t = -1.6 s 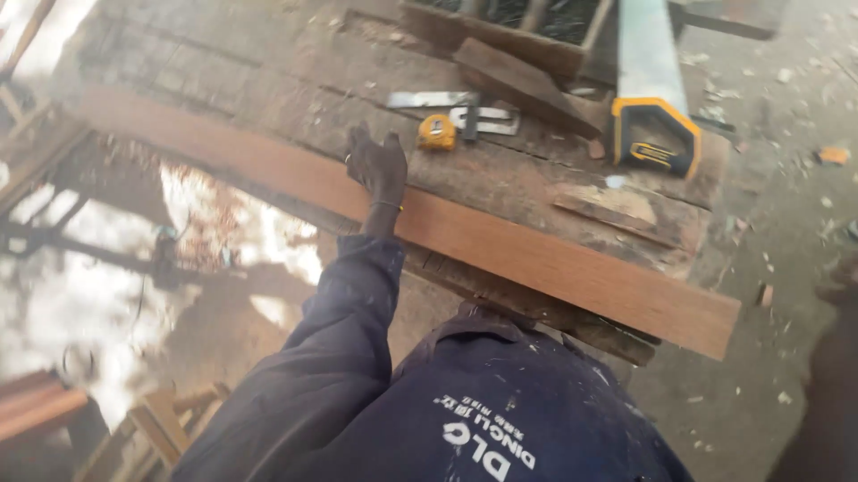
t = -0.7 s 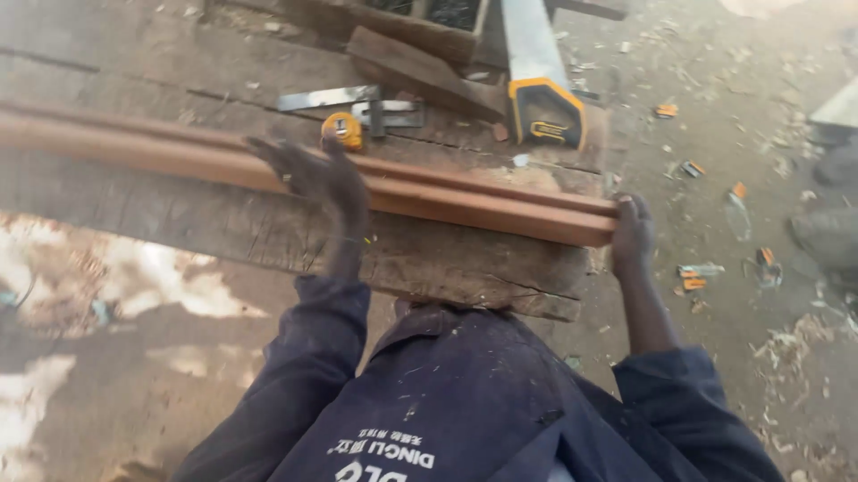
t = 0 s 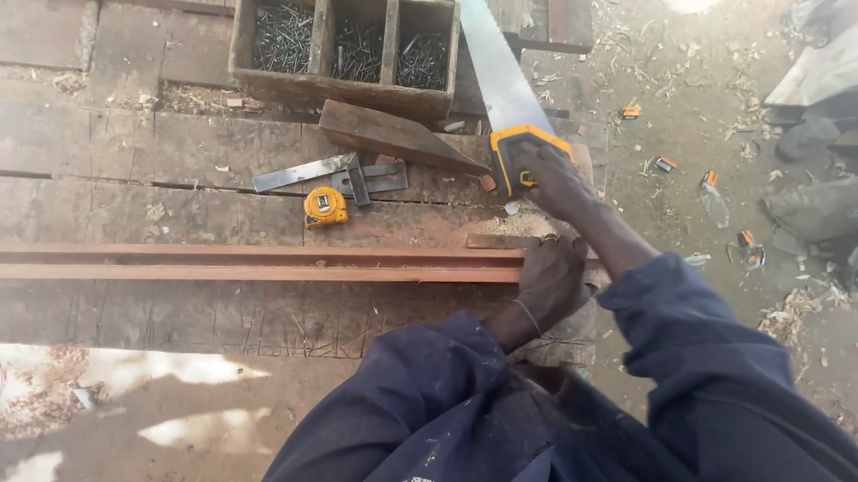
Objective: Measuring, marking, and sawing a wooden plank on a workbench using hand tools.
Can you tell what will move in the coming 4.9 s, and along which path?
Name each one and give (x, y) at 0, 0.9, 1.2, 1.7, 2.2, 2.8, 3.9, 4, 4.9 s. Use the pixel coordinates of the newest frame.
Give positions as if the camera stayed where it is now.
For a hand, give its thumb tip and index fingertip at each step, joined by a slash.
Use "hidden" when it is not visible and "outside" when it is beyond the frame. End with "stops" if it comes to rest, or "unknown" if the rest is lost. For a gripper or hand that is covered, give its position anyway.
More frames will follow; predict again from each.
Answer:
long grooved reddish wooden plank: (261, 262) (352, 290) (371, 288) (365, 304) (371, 298) (359, 268) (368, 274) (364, 279) (354, 292)
hand saw with yellow and black handle: (512, 104) (786, 405) (758, 394) (739, 456) outside (718, 416) (696, 328) (685, 342) (692, 314)
left hand: (584, 283)/(576, 251) (623, 303)/(589, 260) (639, 303)/(608, 266) (658, 293)/(613, 263) (657, 275)/(600, 272) (607, 277)/(596, 232) (613, 281)/(603, 240) (605, 278)/(597, 235) (601, 291)/(596, 253)
right hand: (516, 189)/(506, 160) (703, 464)/(703, 472) (684, 461)/(673, 477) outside outside (666, 463)/outside (639, 405)/(636, 406) (634, 419)/(634, 420) (667, 358)/(676, 352)

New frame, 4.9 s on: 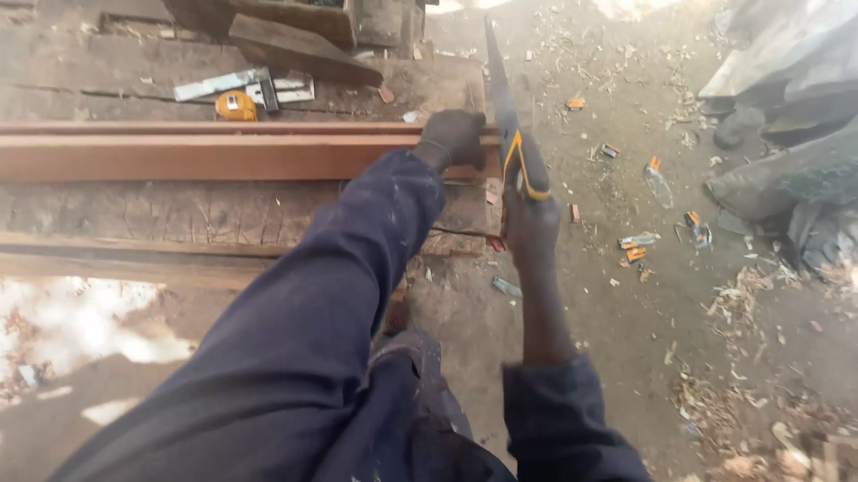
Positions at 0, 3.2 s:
right hand: (514, 190)/(519, 182) (512, 206)/(508, 221)

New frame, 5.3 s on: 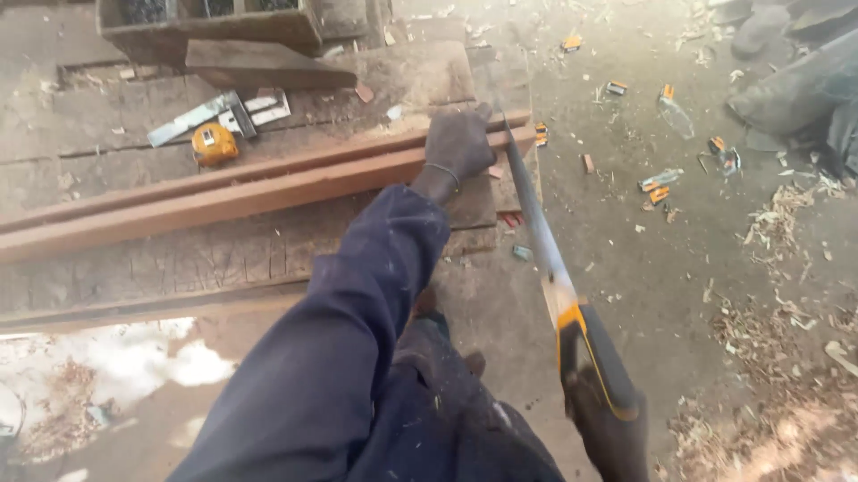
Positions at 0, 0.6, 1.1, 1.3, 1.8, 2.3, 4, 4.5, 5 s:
long grooved reddish wooden plank: (255, 190) (262, 200) (257, 194) (251, 185) (256, 195) (253, 193) (262, 180) (264, 196) (262, 173)
hand saw with yellow and black handle: (550, 261) (543, 248) (549, 275) (504, 100) (528, 193) (555, 272) (554, 271) (541, 249) (521, 155)
left hand: (492, 157)/(486, 131) (493, 159)/(489, 132) (488, 160)/(483, 141) (499, 151)/(489, 136) (510, 147)/(488, 140) (493, 164)/(486, 136) (491, 154)/(488, 119) (494, 156)/(484, 127) (485, 151)/(481, 124)
right hand: (566, 353)/(566, 347) (559, 325)/(567, 333) (561, 373)/(573, 407) (513, 194)/(526, 172) (555, 269)/(543, 253) (566, 347)/(580, 348) (563, 378)/(568, 377) (559, 329)/(561, 318) (528, 249)/(525, 243)

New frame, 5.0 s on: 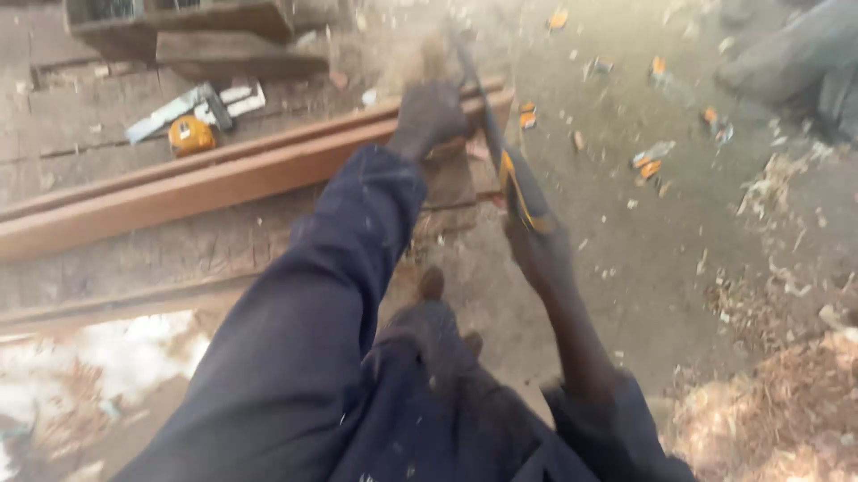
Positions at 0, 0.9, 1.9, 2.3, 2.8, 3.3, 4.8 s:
long grooved reddish wooden plank: (241, 174) (245, 195) (237, 181) (233, 190) (223, 189) (224, 190) (228, 206)
hand saw with yellow and black handle: (496, 141) (506, 179) (527, 244) (473, 113) (475, 120) (471, 120) (491, 171)
left hand: (464, 138)/(458, 111) (475, 138)/(462, 112) (470, 137)/(459, 105) (473, 130)/(458, 100) (446, 207)/(441, 139) (428, 191)/(403, 118) (425, 193)/(407, 127)
right hand: (509, 234)/(505, 228) (526, 247)/(527, 226) (541, 311)/(546, 323) (497, 187)/(498, 198) (475, 144)/(485, 159) (484, 156)/(492, 169) (552, 289)/(534, 272)

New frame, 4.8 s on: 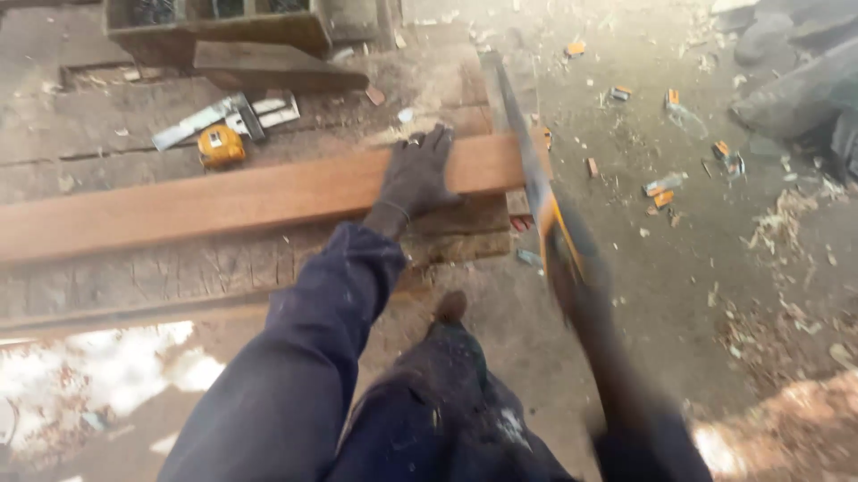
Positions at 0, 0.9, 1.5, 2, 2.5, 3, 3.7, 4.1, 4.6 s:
long grooved reddish wooden plank: (261, 197) (270, 182) (272, 179) (280, 177) (264, 189) (284, 175) (264, 170) (264, 166) (268, 173)
hand saw with yellow and black handle: (538, 181) (549, 246) (551, 237) (529, 159) (525, 190) (529, 227) (535, 209) (528, 193) (543, 280)
left hand: (464, 198)/(451, 128) (462, 189)/(450, 118) (462, 189)/(450, 119) (462, 189)/(445, 121) (449, 187)/(442, 118) (460, 194)/(444, 125) (455, 186)/(443, 113) (454, 182)/(443, 115) (465, 187)/(447, 117)
right hand: (594, 307)/(575, 288) (596, 330)/(566, 291) (548, 329)/(557, 326) (546, 247)/(536, 236) (526, 272)/(535, 269) (523, 325)/(534, 306) (543, 323)/(546, 322) (530, 291)/(538, 290) (542, 374)/(545, 384)

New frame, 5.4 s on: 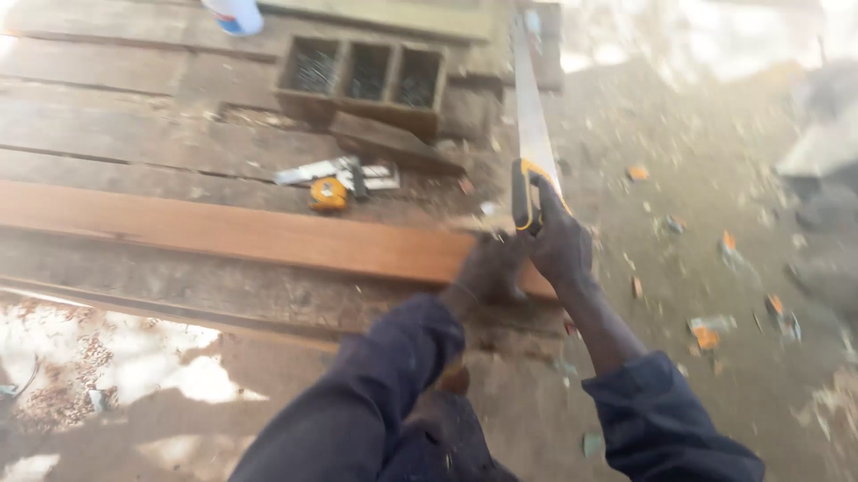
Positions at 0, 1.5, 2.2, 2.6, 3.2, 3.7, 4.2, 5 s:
long grooved reddish wooden plank: (288, 237) (362, 295) (532, 318) (507, 318) (517, 323) (550, 324) (540, 305) (546, 318)
hand saw with yellow and black handle: (532, 131) (549, 135) stops
ballpoint pen: hidden (733, 178) outside outside outside (820, 269) (830, 281) (853, 303)
left hand: (527, 298)/(528, 239) (545, 315)/(564, 286) (577, 320)/(634, 361) (522, 343)/(606, 363) (514, 346)/(599, 366) (534, 330)/(621, 358) (534, 317)/(602, 330) (554, 319)/(571, 272)
right hand: (523, 223)/(536, 172) (758, 220)/(745, 181) (829, 314)/(801, 290) (826, 318)/(781, 313) (808, 329)/(763, 311) (766, 331)/(739, 319) (784, 337)/(761, 326) (820, 371)/(794, 356)

